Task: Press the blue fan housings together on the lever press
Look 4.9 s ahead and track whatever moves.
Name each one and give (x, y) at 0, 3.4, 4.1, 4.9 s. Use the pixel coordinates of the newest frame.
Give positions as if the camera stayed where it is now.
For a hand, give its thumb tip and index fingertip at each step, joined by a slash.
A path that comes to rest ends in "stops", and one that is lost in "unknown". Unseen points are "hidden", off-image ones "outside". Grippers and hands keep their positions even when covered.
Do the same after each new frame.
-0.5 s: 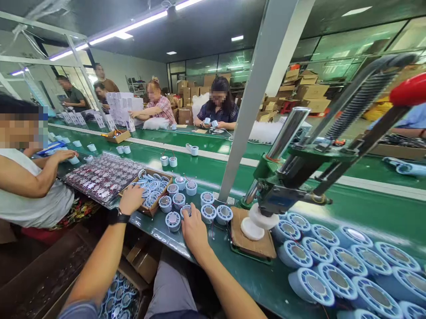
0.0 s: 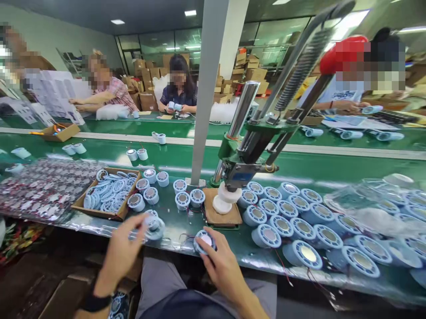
press lever with red knob: (344, 55) (318, 46) (344, 50) (344, 50)
blue fan housing: (204, 241) (220, 210) (194, 209) hidden
blue fan housing: (142, 154) (142, 154) (142, 154) (173, 154)
left hand: (145, 221)/(148, 214) (228, 218)/(218, 200) (180, 218)/(184, 202) (179, 155)/(175, 151)
right hand: (205, 249)/(195, 237) (343, 9)/(310, 30) (207, 209)/(199, 197) (185, 208)/(179, 198)

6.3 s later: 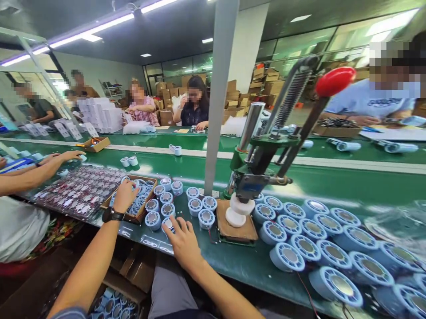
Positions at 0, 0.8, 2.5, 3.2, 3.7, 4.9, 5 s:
press lever with red knob: (335, 82) (335, 82) (328, 82) (406, 296) (342, 83) (327, 87) (327, 87)
blue fan housing: (169, 224) (211, 253) (220, 214) (236, 216) stops
left hand: (138, 188)/(137, 189) (192, 243)/(191, 222) (226, 223)/(225, 205) (211, 217)/(209, 198) (182, 213)/(185, 197) (169, 248)/(179, 242) (172, 253)/(179, 243)
right hand: (171, 235)/(162, 226) (212, 260)/(212, 240) (335, 77)/(341, 48) (385, 309)/(373, 278) (322, 140)/(319, 113) (183, 221)/(174, 212) (175, 215)/(164, 209)

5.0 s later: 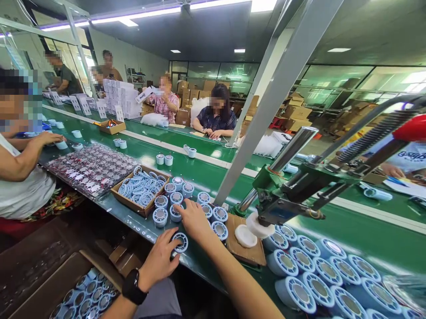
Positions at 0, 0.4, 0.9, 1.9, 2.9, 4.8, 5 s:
press lever with red knob: (413, 129) (413, 129) (413, 129) hidden hidden hidden outside
blue fan housing: (176, 212) (176, 217) (184, 224) (250, 279) (212, 263) (252, 233) (249, 229)
left hand: (173, 255)/(183, 247) (180, 248)/(182, 238) (181, 239)/(183, 224) (186, 241)/(185, 224) (208, 269)/(219, 242) (256, 246)/(252, 210) (257, 246)/(251, 209)
right hand: (184, 217)/(174, 208) (177, 220)/(172, 207) (186, 233)/(182, 220) (256, 304)/(259, 280) (211, 271)/(218, 249) unknown

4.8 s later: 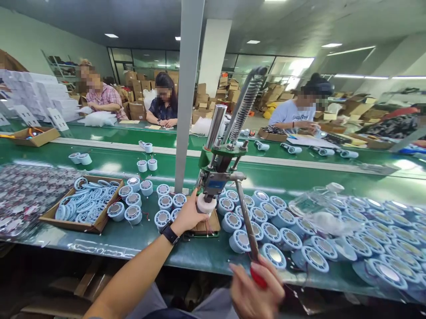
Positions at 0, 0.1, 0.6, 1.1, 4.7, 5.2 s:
press lever with red knob: hidden (306, 270) (274, 93) stops
blue fan housing: (205, 206) (202, 205) (200, 233) (161, 234) hidden hidden
left hand: (208, 216)/(201, 188) (208, 216)/(201, 187) (200, 247)/(200, 221) (160, 241)/(153, 218) unknown

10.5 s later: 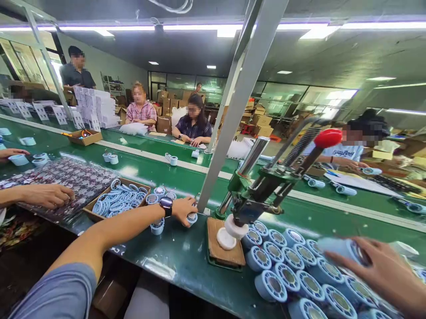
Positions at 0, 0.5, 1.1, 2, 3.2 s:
blue fan housing: (192, 218) (178, 219) (183, 233) stops
blue fan housing: (343, 251) (177, 257) (189, 255) (206, 271) hidden
left hand: (188, 228)/(193, 216) (180, 224)/(184, 213) (127, 197)/(128, 194) (155, 231)/(157, 227) (190, 271)/(188, 255)
right hand: (315, 247)/(326, 246) (173, 270)/(175, 246) (189, 266)/(179, 248) (202, 279)/(200, 263) (152, 271)/(152, 252)

